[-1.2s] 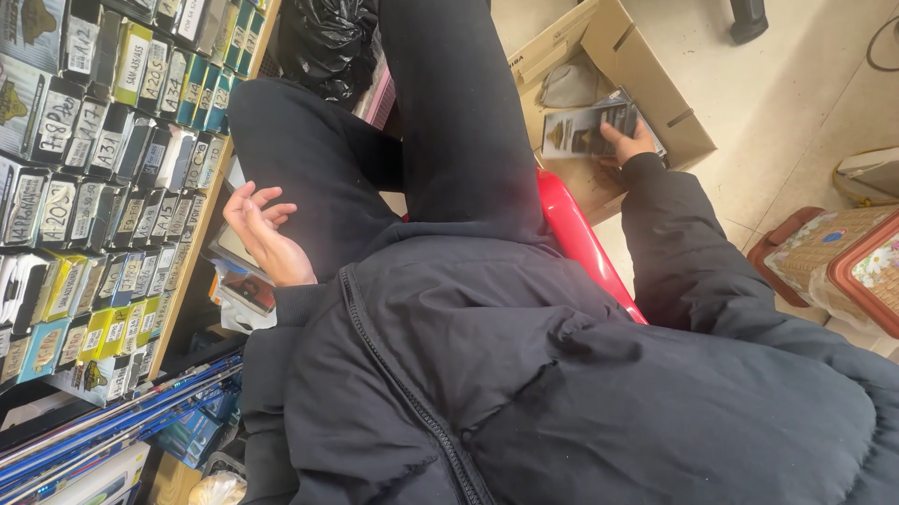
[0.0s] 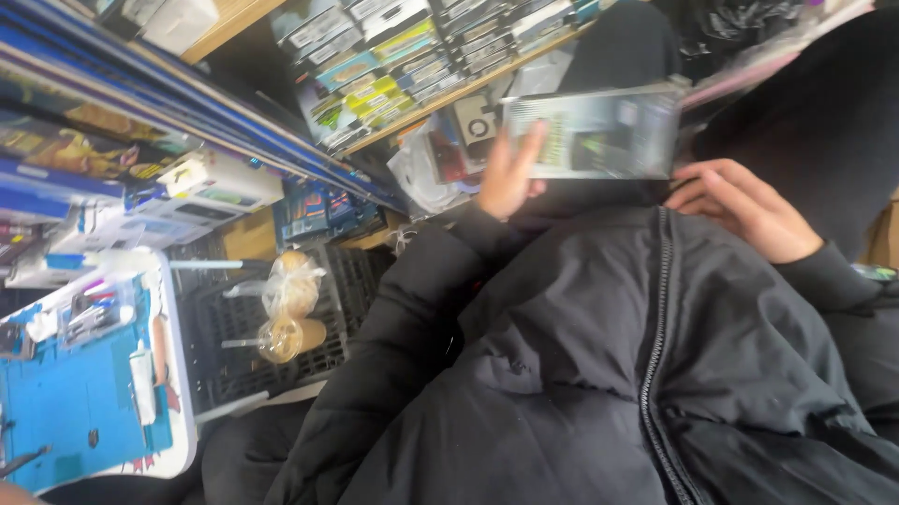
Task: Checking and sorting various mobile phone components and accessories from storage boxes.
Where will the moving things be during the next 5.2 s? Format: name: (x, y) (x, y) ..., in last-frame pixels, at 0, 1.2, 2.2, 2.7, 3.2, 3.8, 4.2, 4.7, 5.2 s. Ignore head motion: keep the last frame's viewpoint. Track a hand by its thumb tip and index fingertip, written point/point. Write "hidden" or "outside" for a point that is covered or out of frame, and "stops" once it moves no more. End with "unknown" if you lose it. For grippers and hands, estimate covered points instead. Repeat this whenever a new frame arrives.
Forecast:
stack of screen protector packs: (593, 136) (330, 155) (327, 156) (325, 123) (319, 106) stops
blue drink cup in a clear plastic bag: hidden hidden hidden (410, 247) (410, 247) (410, 247) (387, 235) (389, 224) (353, 174)
left hand: (537, 129)/(538, 119) (326, 196)/(313, 204) (344, 193)/(347, 207) (339, 151)/(356, 148) (345, 121)/(389, 135) (407, 277)/(405, 281) (431, 259)/(393, 257) (435, 248)/(404, 245) (426, 228)/(378, 207)
right hand: (710, 175)/(691, 178) (730, 172)/(703, 179) (724, 175)/(697, 182) (726, 173)/(702, 179) (728, 173)/(702, 178) (720, 172)/(699, 175) (742, 166)/(720, 170) (754, 169)/(730, 172) (703, 162)/(682, 163)

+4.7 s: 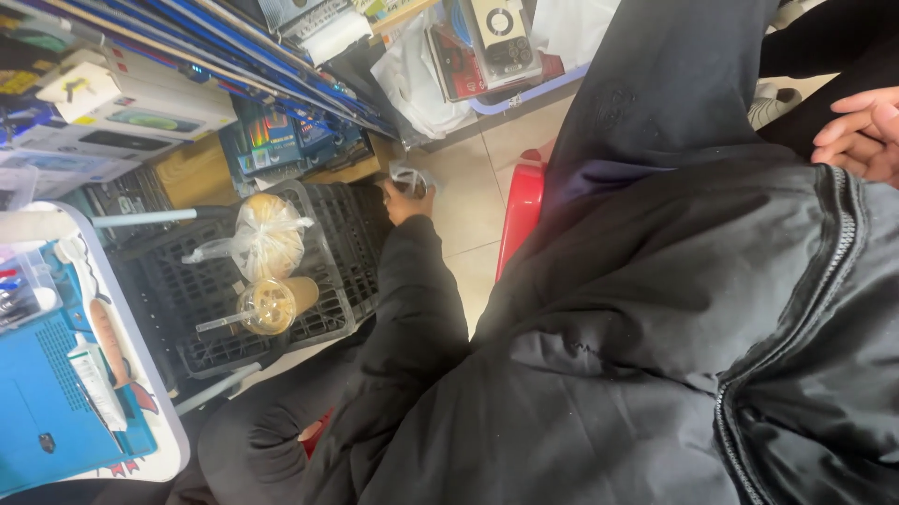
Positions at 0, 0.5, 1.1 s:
blue drink cup in a clear plastic bag: (412, 182) (524, 198) outside
left hand: (433, 187)/(394, 183) (446, 178)/(382, 150) outside
right hand: (885, 108)/(841, 109) (868, 105)/(828, 104) outside

